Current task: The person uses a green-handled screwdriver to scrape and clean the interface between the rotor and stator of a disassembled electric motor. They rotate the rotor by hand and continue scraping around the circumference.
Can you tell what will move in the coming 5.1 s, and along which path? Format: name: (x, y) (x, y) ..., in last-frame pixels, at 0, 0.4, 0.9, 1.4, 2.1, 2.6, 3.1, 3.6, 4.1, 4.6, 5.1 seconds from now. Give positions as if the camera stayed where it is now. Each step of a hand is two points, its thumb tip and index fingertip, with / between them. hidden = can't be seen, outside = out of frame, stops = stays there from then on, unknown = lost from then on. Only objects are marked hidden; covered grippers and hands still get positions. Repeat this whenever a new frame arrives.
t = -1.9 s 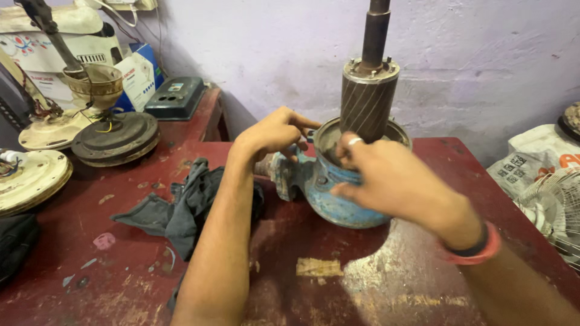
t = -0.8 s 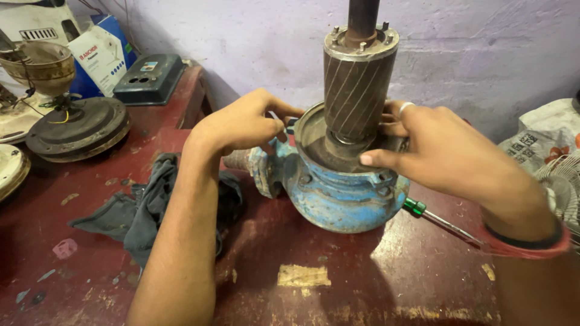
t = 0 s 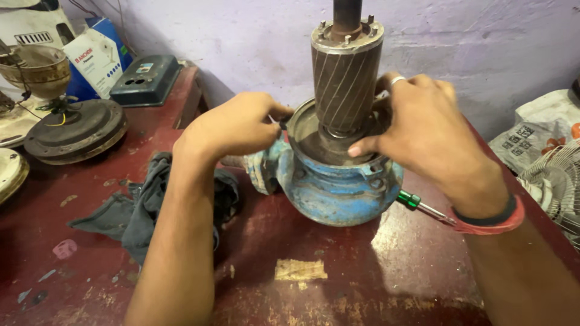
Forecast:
dark brown sandpaper strip: (358, 145) (371, 144) hidden hidden hidden hidden hidden hidden (341, 152) (322, 149) (315, 150)
left hand: (273, 127)/(298, 115) (336, 187)/(358, 154) (387, 235)/(360, 150) (382, 234)/(356, 133) (365, 222)/(344, 166) (363, 222)/(345, 168) (338, 218)/(344, 159) (337, 207)/(338, 156) (342, 196)/(349, 148) (317, 101)/(318, 85) (300, 80)/(302, 72)
right hand: (355, 152)/(384, 98) (394, 142)/(394, 138) (415, 115)/(397, 104) (443, 77)/(426, 87) (460, 66)/(447, 51) (447, 74)/(429, 77) (442, 70)/(422, 90) (427, 97)/(408, 94) (383, 166)/(361, 156) (319, 175)/(349, 159) (298, 198)/(327, 151)

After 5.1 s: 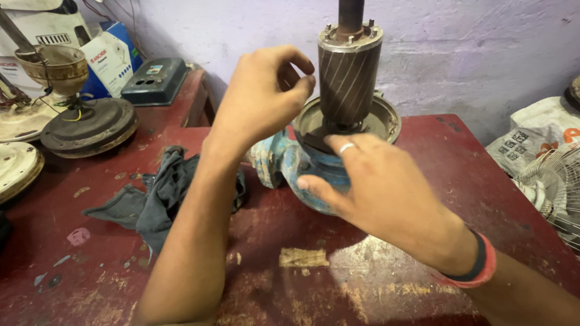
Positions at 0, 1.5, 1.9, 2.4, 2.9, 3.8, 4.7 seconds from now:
dark brown sandpaper strip: (319, 141) (339, 143) (323, 139) (311, 131) (315, 132) (321, 136) (318, 135)
left hand: (306, 79)/(308, 72) (305, 135)/(326, 131) (304, 124)/(323, 113) (304, 105)/(314, 96) (314, 104)/(321, 75) (353, 109)/(335, 71) (352, 106)/(338, 70)
right hand: (304, 184)/(331, 143) (348, 165)/(355, 133) (318, 188)/(328, 141) (290, 208)/(320, 142) (297, 216)/(317, 146) (292, 209)/(329, 153) (278, 209)/(307, 147)

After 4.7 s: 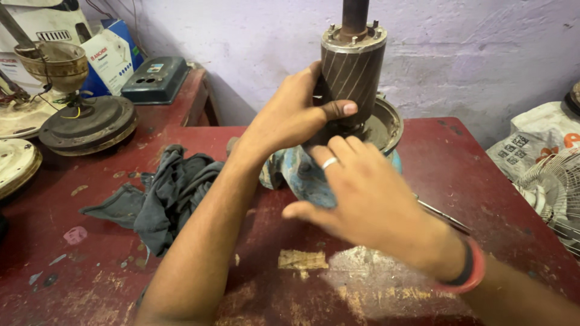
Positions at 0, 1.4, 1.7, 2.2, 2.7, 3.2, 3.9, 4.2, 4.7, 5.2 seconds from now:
dark brown sandpaper strip: (321, 137) (352, 140) (380, 126) (372, 131) (358, 132) (347, 140) (353, 140) (341, 135) (346, 137) (363, 138)
left hand: (356, 108)/(341, 72) (347, 123)/(332, 112) (364, 147)/(335, 136) (356, 146)/(343, 140) (354, 152)/(317, 134) (344, 149)/(320, 129) (352, 144)/(325, 132) (330, 139)/(299, 134) (333, 145)/(300, 139) (356, 145)/(331, 141)
right hand: (280, 210)/(310, 148) (374, 133)/(378, 120) (374, 135)/(387, 92) (382, 133)/(385, 119) (373, 132)/(392, 111) (358, 144)/(373, 127) (364, 138)/(379, 123) (357, 140)/(373, 127) (362, 140)/(376, 126) (376, 134)/(377, 121)

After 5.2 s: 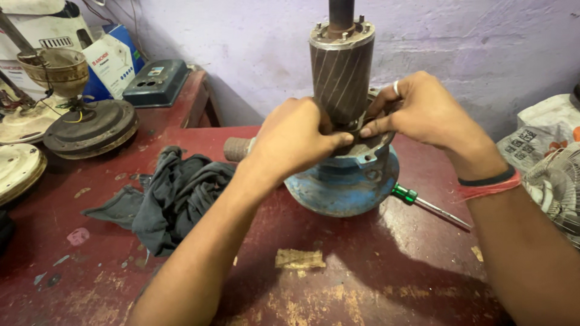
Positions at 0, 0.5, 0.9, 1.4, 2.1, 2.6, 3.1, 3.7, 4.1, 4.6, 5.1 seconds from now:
dark brown sandpaper strip: (355, 136) (351, 135) (331, 138) (334, 139) (337, 138) (335, 140) (332, 137) (336, 139) stops
left hand: (347, 142)/(323, 139) (344, 144)/(323, 140) (294, 101)/(285, 98) (297, 106)/(293, 105) (296, 100)/(294, 109) (296, 100)/(294, 108) (296, 100)/(292, 108) (297, 100)/(293, 108) (296, 99)/(292, 109) (296, 100)/(292, 109) (296, 100)/(294, 105)
right hand: (369, 131)/(370, 118) (353, 141)/(371, 109) (349, 133)/(352, 95) (352, 140)/(349, 96) (355, 140)/(336, 101) (348, 146)/(347, 79) (333, 153)/(349, 94) (355, 149)/(347, 83) (356, 152)/(348, 90) (372, 146)/(356, 100) (364, 136)/(358, 114)

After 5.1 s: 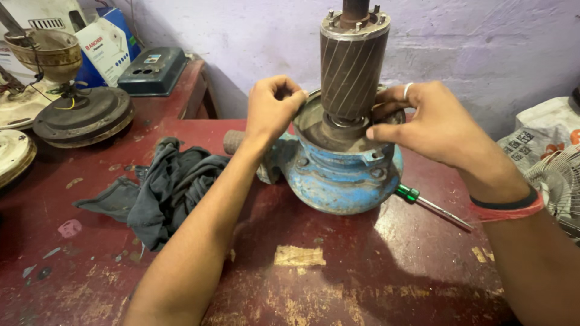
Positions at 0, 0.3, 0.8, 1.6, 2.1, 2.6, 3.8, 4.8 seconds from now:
right hand: (374, 133)/(368, 109) (388, 122)/(384, 82) (372, 129)/(371, 90) (356, 139)/(375, 80) (360, 135)/(372, 88) (363, 126)/(361, 79) (369, 126)/(370, 76) (365, 133)/(378, 76)

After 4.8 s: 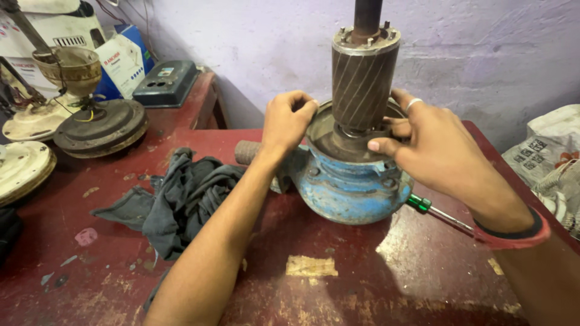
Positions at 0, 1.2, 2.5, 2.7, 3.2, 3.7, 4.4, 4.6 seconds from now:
dark brown sandpaper strip: (352, 144) (351, 143) (355, 143) (358, 144) (358, 142) (382, 147) (447, 173) (446, 177)
right hand: (377, 144)/(389, 88) (372, 147)/(384, 83) (389, 133)/(403, 82) (388, 135)/(400, 81) (389, 134)/(396, 79) (403, 135)/(391, 83) (451, 155)/(447, 150) (451, 156)/(449, 141)

